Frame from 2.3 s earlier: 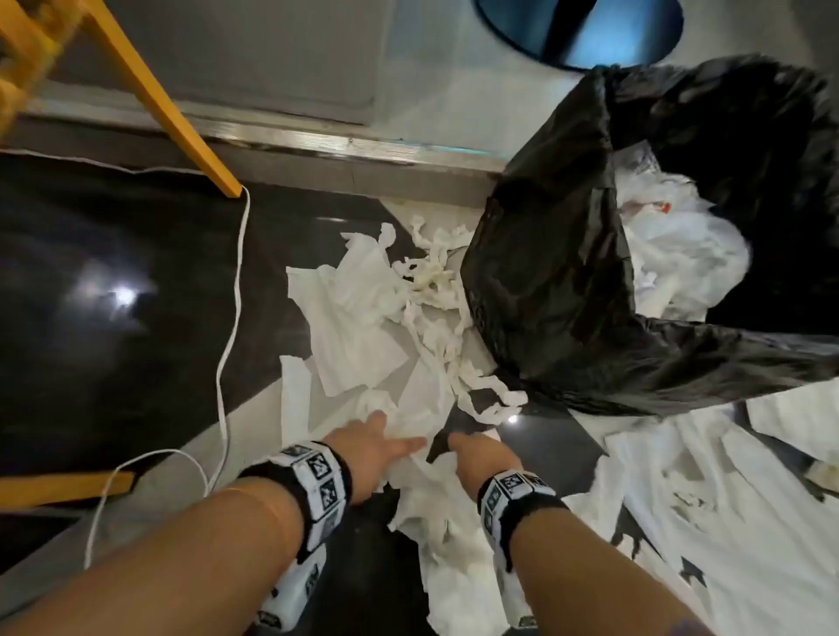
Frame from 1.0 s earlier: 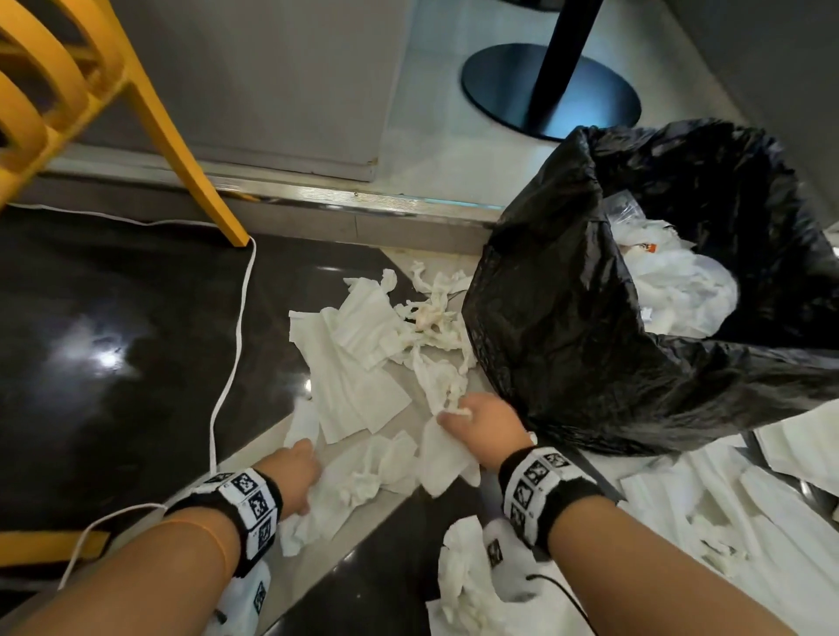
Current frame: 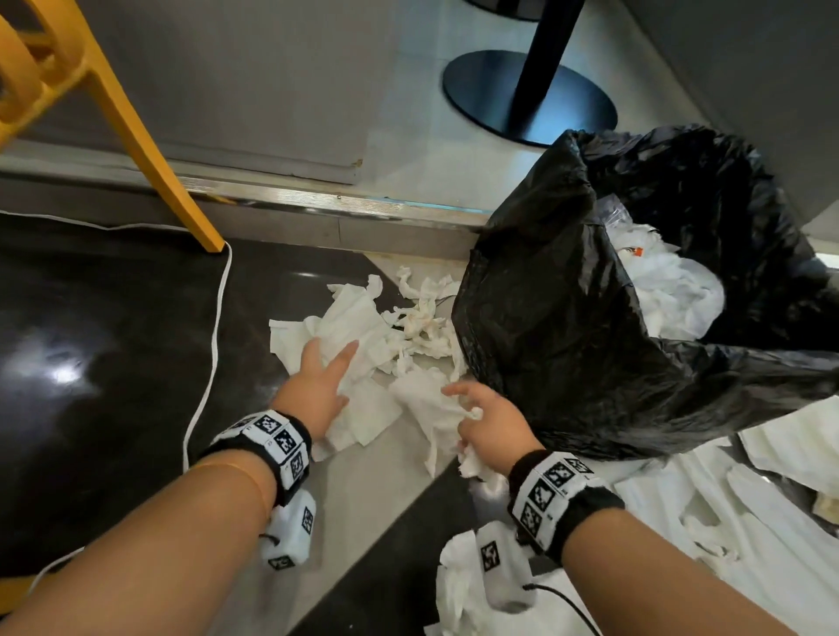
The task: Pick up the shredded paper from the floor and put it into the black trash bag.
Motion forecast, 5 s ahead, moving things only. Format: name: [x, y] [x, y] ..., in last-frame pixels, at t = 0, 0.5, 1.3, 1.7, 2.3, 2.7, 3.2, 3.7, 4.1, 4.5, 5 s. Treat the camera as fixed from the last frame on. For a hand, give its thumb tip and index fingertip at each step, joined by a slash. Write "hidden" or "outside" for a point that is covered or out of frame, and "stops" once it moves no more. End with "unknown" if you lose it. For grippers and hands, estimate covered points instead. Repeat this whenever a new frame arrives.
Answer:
white paper sheet bunch: [343, 361] [347, 374] [341, 396] [367, 392] [357, 314] [564, 148] hidden hidden hidden hidden hidden
white paper shred bunch: [435, 407] [439, 416] [431, 415] [431, 434] [773, 35] [681, 284] hidden hidden hidden hidden hidden
twisted white paper shreds: [413, 325] [413, 325] [413, 325] [413, 325] [413, 325] [413, 325] [413, 325] [419, 340] [387, 355] [349, 382] [353, 349]
small white paper scraps: [426, 286] [426, 286] [426, 286] [426, 286] [426, 286] [426, 286] [426, 286] [426, 286] [426, 286] [427, 282] [423, 343]
left hand: [342, 399]/[354, 341] [332, 394]/[326, 387] [326, 403]/[334, 394] [359, 403]/[360, 389] [377, 322]/[356, 319] [548, 194]/[548, 119] [612, 232]/[628, 208] [424, 390]/[438, 365] [371, 336]/[389, 331] [340, 362]/[336, 364] [352, 344]/[352, 327]
right hand: [465, 430]/[439, 403] [460, 413]/[448, 411] [452, 396]/[466, 394] [468, 471]/[443, 430] outside [736, 181]/[740, 168] outside [487, 343]/[480, 352] [454, 345]/[450, 321] [437, 321]/[416, 292] [416, 316]/[421, 330]

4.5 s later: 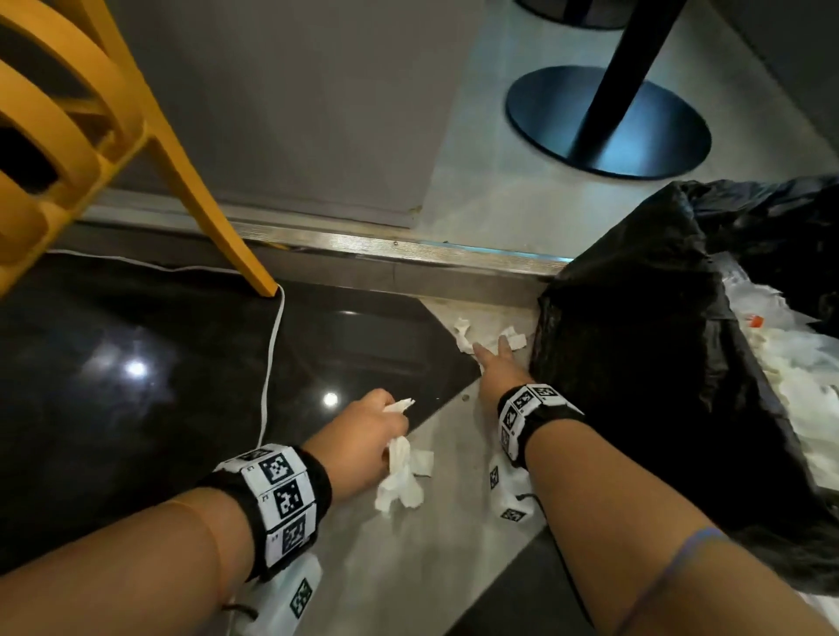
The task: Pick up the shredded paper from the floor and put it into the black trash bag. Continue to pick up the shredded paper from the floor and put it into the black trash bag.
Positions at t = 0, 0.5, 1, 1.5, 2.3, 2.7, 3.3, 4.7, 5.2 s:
twisted white paper shreds: [401, 466] [408, 428] [418, 435] [435, 448] outside hidden hidden hidden hidden
small white paper scraps: [488, 340] [483, 416] [482, 446] [625, 421] outside outside hidden hidden hidden
left hand: [393, 445]/[388, 449] [407, 426]/[407, 406] [425, 468]/[428, 416] [410, 442]/[420, 444] outside outside outside outside outside
right hand: [498, 387]/[474, 348] [476, 385]/[481, 398] [452, 441]/[470, 454] [521, 514]/[503, 499] outside outside outside outside outside

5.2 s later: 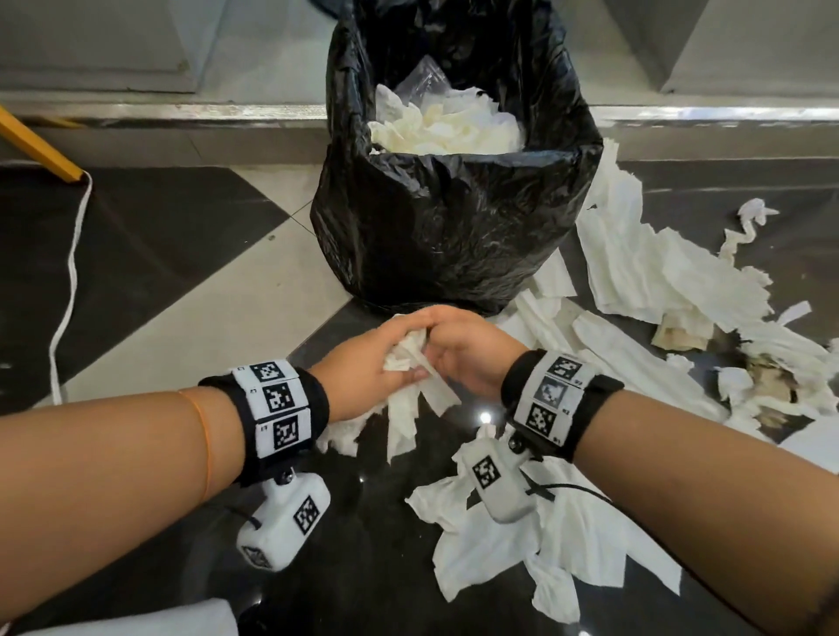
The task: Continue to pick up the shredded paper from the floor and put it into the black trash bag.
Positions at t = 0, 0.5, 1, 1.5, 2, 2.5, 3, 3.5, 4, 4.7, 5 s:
wide torn white paper sheet: [400, 380] [342, 377] [288, 209] [468, 117] hidden hidden hidden hidden hidden hidden hidden
torn white paper pieces: [472, 538] [460, 521] [459, 342] [530, 289] [527, 13] [452, 89] [452, 89] hidden hidden hidden hidden
white paper strip bunch: [590, 531] [590, 531] [590, 531] [590, 531] [590, 531] [590, 531] [625, 507] [581, 447] [537, 420] [557, 520] [525, 409]
long white paper strip bunch: [610, 348] [610, 348] [610, 348] [610, 348] [610, 348] [610, 348] [610, 348] [610, 348] [759, 415] [734, 380] [650, 361]
left hand: [425, 375]/[434, 328] [348, 362]/[353, 361] [339, 161]/[284, 184] [456, 141]/[455, 85] [406, 220]/[406, 177] [500, 344]/[497, 326] [604, 490]/[646, 437] [597, 431]/[599, 406] [542, 407]/[539, 400] [542, 525]/[551, 515] [518, 421]/[532, 390]
right hand: [421, 355]/[395, 333] [482, 517]/[444, 507] [433, 349]/[454, 343] [501, 296]/[506, 286] [543, 31]/outside [648, 338]/[635, 342] [660, 349]/[637, 354] [644, 365]/[619, 367] [629, 448]/[597, 413] [577, 345]/[612, 356] [566, 384]/[554, 379]

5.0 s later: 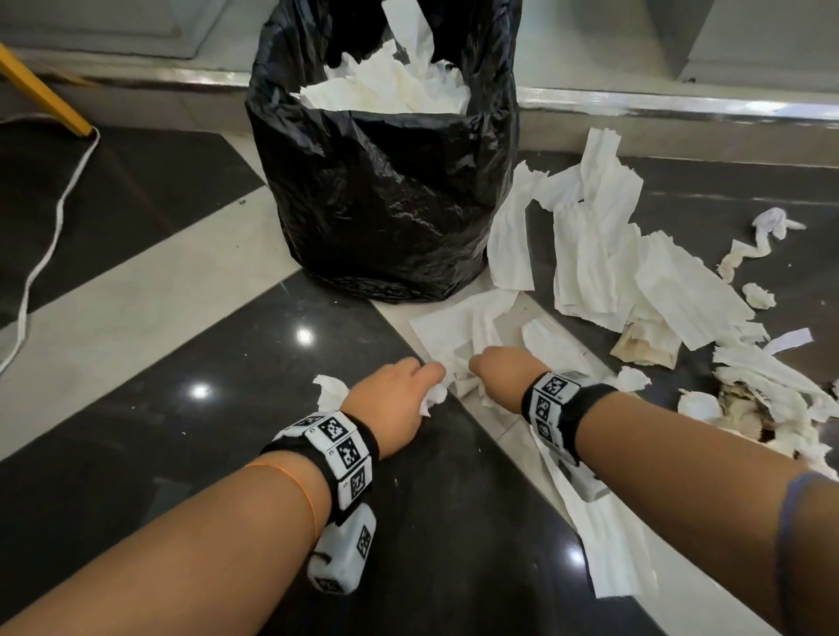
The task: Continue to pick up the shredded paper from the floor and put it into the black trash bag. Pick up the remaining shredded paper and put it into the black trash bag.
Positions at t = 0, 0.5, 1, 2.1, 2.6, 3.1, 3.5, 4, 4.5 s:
white paper strip bunch: [430, 396] [357, 385] [387, 386] [493, 390] [486, 229] outside outside hidden hidden
long white paper strip bunch: [478, 341] [494, 356] [446, 336] [555, 363] [556, 354] [614, 281] outside [373, 9] hidden
left hand: [415, 406]/[439, 377] [455, 397]/[453, 387] [385, 405]/[404, 372] [481, 422]/[475, 417] [532, 216]/[478, 235] outside [381, 8]/outside [297, 120]/[296, 111] [626, 305]/[617, 300]
right hand: [490, 379]/[483, 374] [486, 325]/[510, 334] [461, 348]/[454, 340] [565, 401]/[543, 339] [558, 312]/[567, 332] [610, 290]/[626, 290] outside outside [780, 297]/[764, 302]

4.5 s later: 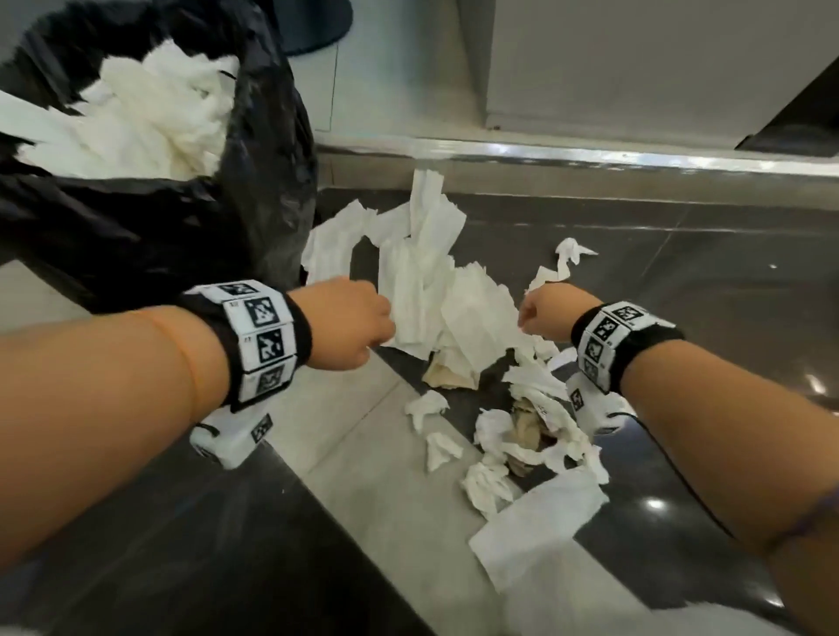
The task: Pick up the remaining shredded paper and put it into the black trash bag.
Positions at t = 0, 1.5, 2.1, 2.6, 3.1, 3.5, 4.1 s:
white paper sheet and scraps: [537, 525] [537, 525] [546, 519] [446, 484] [428, 480] [413, 488] [417, 490]
white and brown crumpled scraps: [531, 426] [503, 424] [568, 397] [569, 382] [525, 396] [545, 362] [607, 407]
left hand: [369, 347]/[372, 340] [467, 452]/[454, 427] [497, 556]/[547, 538] [450, 443]/[452, 445] [442, 435]/[437, 431] [454, 448]/[436, 433] [458, 450]/[439, 437]
right hand: [527, 324]/[522, 328] [501, 393]/[492, 391] [570, 385]/[576, 372] [538, 355]/[564, 356] [533, 432]/[509, 376] [523, 361]/[542, 367] [604, 417]/[605, 389]

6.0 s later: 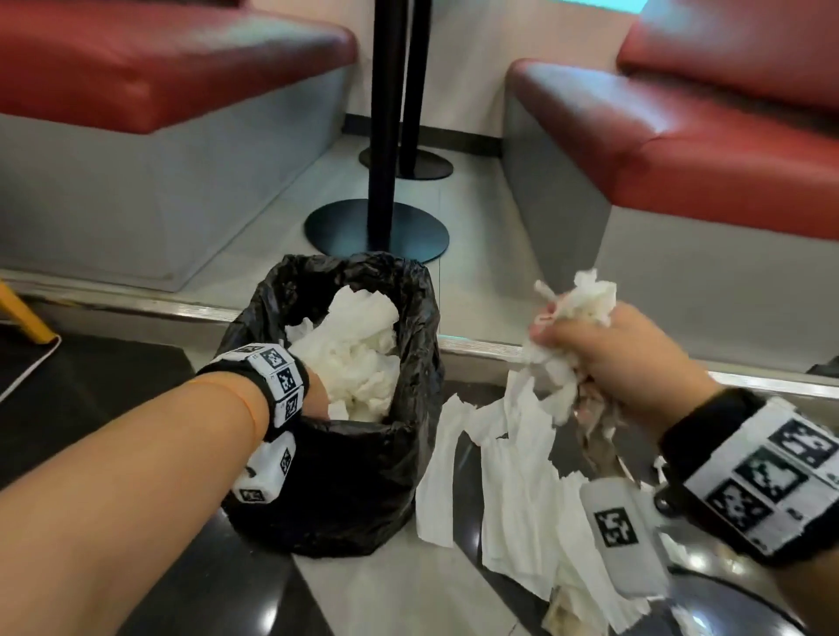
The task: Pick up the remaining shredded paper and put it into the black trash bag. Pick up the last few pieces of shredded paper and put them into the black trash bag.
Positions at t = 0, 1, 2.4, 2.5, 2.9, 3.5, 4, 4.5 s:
white and brown crumpled scraps: [577, 341] [300, 370] [357, 372] stops
flat white paper strip pile: [537, 511] hidden [519, 514] [527, 515] [530, 465] [543, 493] [537, 519] [512, 506]
left hand: [326, 420]/[304, 411] [166, 530]/[162, 466] [507, 574]/[508, 558] [500, 564]/[502, 559] [488, 546]/[476, 545] [528, 534]/[499, 502] [534, 582]/[530, 561] [526, 515]/[526, 515]
right hand: [527, 331]/[530, 340] [315, 384]/[291, 350] [581, 551]/[569, 544] [582, 526]/[601, 543] [613, 447]/[619, 443] [618, 413]/[626, 411] [629, 448]/[619, 449] [599, 539]/[581, 522]

